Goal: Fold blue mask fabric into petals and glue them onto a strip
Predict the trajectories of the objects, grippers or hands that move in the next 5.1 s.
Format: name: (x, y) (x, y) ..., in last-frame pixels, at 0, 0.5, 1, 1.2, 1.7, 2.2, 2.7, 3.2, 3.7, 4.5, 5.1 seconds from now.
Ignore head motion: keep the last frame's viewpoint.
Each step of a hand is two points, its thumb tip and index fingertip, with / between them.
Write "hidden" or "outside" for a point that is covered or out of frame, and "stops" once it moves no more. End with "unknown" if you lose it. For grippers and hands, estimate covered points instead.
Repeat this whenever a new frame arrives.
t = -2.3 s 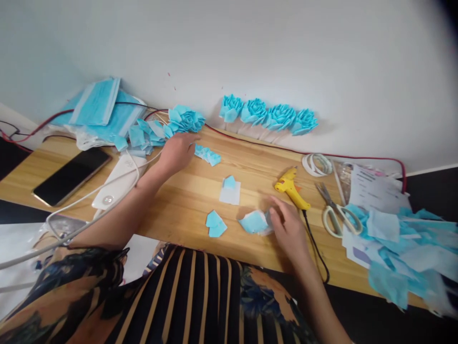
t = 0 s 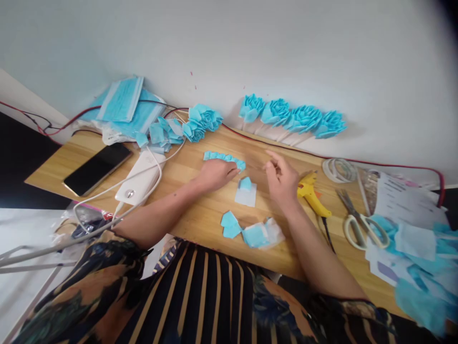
blue and white fabric rectangle: (157, 133) (157, 133) (154, 129) (142, 97) (267, 161) (256, 181) (248, 177) (245, 166) hidden hidden (238, 189)
curved light blue fabric scrap: hidden hidden hidden hidden hidden hidden hidden hidden (178, 125) (213, 113) (177, 122)
thin wooden stick: (253, 166) hidden hidden hidden hidden (248, 161) hidden hidden hidden (247, 174) hidden
right hand: (267, 163)/(261, 151) (174, 108)/(169, 106) (151, 118)/(153, 118) (148, 82)/(147, 88) (269, 148)/(267, 139) (258, 173)/(257, 159) (250, 167)/(248, 150) (202, 114)/(192, 107) (176, 116)/(174, 116) (219, 101)/(220, 102) (186, 112)/(178, 107)

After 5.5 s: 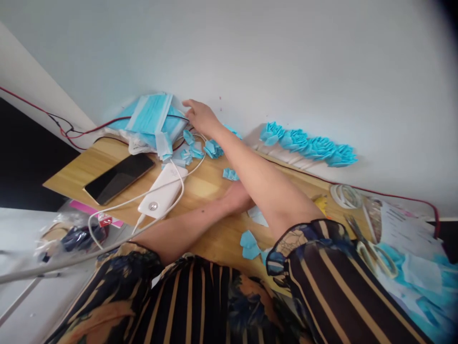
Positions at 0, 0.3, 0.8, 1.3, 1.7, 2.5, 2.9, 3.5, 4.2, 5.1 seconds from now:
small blue fabric petal: (264, 206) (264, 206) (264, 206) (264, 206) (264, 206) (264, 206) (264, 206) (264, 206) (264, 206) (269, 198)
blue and white fabric rectangle: (256, 215) (256, 215) (256, 215) (256, 215) (256, 215) (256, 215) (256, 215) (256, 215) (306, 196) (303, 201)
rounded blue fabric petal: hidden (188, 136) (216, 128) (208, 106) (204, 143) (201, 149) (182, 157) stops
pale white fabric scrap: hidden hidden (197, 143) (197, 133) stops
thin wooden stick: hidden hidden hidden hidden hidden hidden hidden (266, 189) hidden (277, 195)
left hand: (260, 196)/(264, 193) (261, 199)/(263, 193) (266, 196)/(255, 201) (265, 195)/(254, 200) (265, 195)/(254, 200) (263, 194)/(255, 200) (263, 193)/(253, 200) (260, 193)/(254, 198) (260, 181)/(254, 188) (264, 193)/(258, 197)

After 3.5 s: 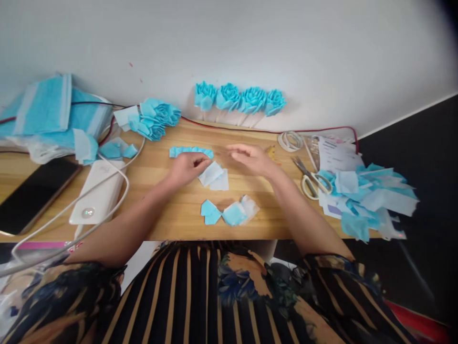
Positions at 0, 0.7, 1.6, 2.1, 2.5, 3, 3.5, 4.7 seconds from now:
small blue fabric petal: hidden (216, 173) (216, 163) (221, 165) (227, 166) stops
blue and white fabric rectangle: (210, 174) (242, 149) (242, 156) (249, 158) stops
thin wooden stick: (215, 156) hidden (225, 157) (222, 160) (225, 161) (225, 161) (226, 164) (229, 162)
left hand: (209, 161)/(208, 168) (203, 149)/(205, 159) (211, 159)/(208, 165) (220, 161)/(214, 171) (223, 162)/(217, 173) (220, 167)/(214, 173) (222, 170)/(215, 176) (222, 168)/(215, 172)
right hand: (231, 156)/(224, 149) (250, 143)/(250, 144) (251, 160)/(242, 161) (227, 168)/(226, 167) (231, 167)/(235, 172) (230, 167)/(229, 169) (228, 173)/(236, 175) (232, 165)/(233, 171)

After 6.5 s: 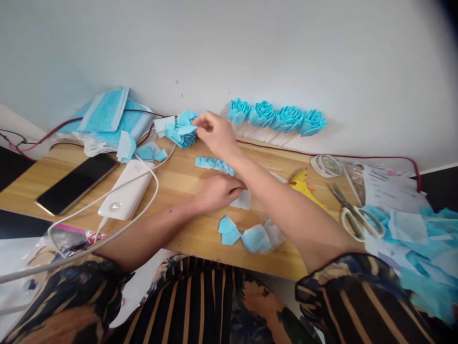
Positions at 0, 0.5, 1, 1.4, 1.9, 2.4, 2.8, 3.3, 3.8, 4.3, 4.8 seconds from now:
small blue fabric petal: (188, 127) (156, 144) (156, 144) (156, 144) (156, 144) (156, 144) (156, 144) (156, 144) hidden hidden hidden
blue and white fabric square: (243, 200) (243, 200) (243, 200) (243, 200) (243, 200) (249, 184) (245, 171) (232, 163) (181, 122) (154, 142) (154, 142)
thin wooden stick: (246, 171) (247, 172) (247, 174) (242, 170) (245, 174) (258, 170) (270, 166) (287, 161) (283, 161) (275, 165) (268, 169)
left hand: (237, 188)/(243, 193) (229, 174)/(236, 175) (234, 176)/(230, 183) (232, 170)/(219, 179) (235, 174)/(234, 175) (236, 167)/(225, 181) (245, 168)/(247, 175) (232, 170)/(236, 157) (174, 127)/(179, 125) (233, 157)/(235, 149) (240, 177)/(239, 177)
right hand: (200, 128)/(191, 123) (243, 116)/(236, 110) (251, 178)/(243, 175) (246, 183)/(239, 180) (246, 187)/(246, 189) (254, 177)/(253, 170) (251, 182)/(241, 172) (288, 163)/(278, 155) (282, 163)/(273, 157) (279, 171)/(277, 166) (275, 170)/(271, 171)

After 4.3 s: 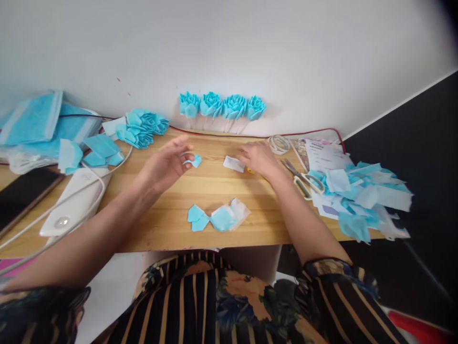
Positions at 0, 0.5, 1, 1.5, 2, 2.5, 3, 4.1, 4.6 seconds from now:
pointed blue fabric petal: (198, 218) (198, 218) (198, 218) (198, 217) (212, 175) (214, 164) (214, 171) (206, 171) (205, 169)
blue and white fabric rectangle: (234, 163) (229, 159) (214, 177) stops
thin wooden stick: (229, 149) (223, 154) (217, 158) (210, 164) (204, 163) (208, 164) (213, 164) (208, 162) (208, 162)
left hand: (187, 146)/(186, 139) (199, 165)/(197, 164) (209, 164)/(211, 161) (208, 165)/(212, 159) (199, 151)/(203, 151) (208, 159)/(206, 166) (210, 163)/(204, 174) (208, 159)/(200, 170) (206, 156)/(200, 168)
right hand: (238, 155)/(237, 151) (230, 153)/(228, 155) (225, 162)/(221, 160) (201, 211)/(199, 214) (210, 178)/(214, 181) (216, 166)/(214, 173) (215, 170)/(217, 168) (213, 175)/(215, 176) (217, 176)/(218, 176)

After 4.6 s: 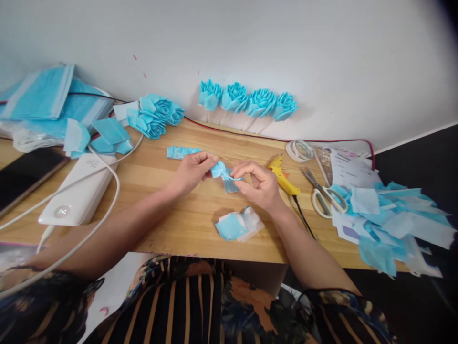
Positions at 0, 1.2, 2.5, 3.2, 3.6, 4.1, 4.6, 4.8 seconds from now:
yellow hot glue gun: (281, 176) (281, 176) (281, 176) (289, 166) (280, 185) (269, 186) stops
pointed blue fabric petal: (220, 171) (226, 174) (224, 164) (221, 160) (223, 164) stops
thin wooden stick: (225, 164) (228, 163) (248, 157) hidden hidden hidden hidden hidden
left hand: (224, 158)/(215, 169) (225, 155)/(225, 170) (230, 173)/(221, 179) (226, 168)/(217, 177) (224, 171)/(217, 180) stops
right hand: (234, 182)/(235, 182) (232, 174)/(233, 165) (266, 151)/(258, 145) (287, 171)/(285, 156) (274, 187)/(262, 174) (262, 191)/(256, 200) (260, 191)/(258, 201) (262, 189)/(261, 198)

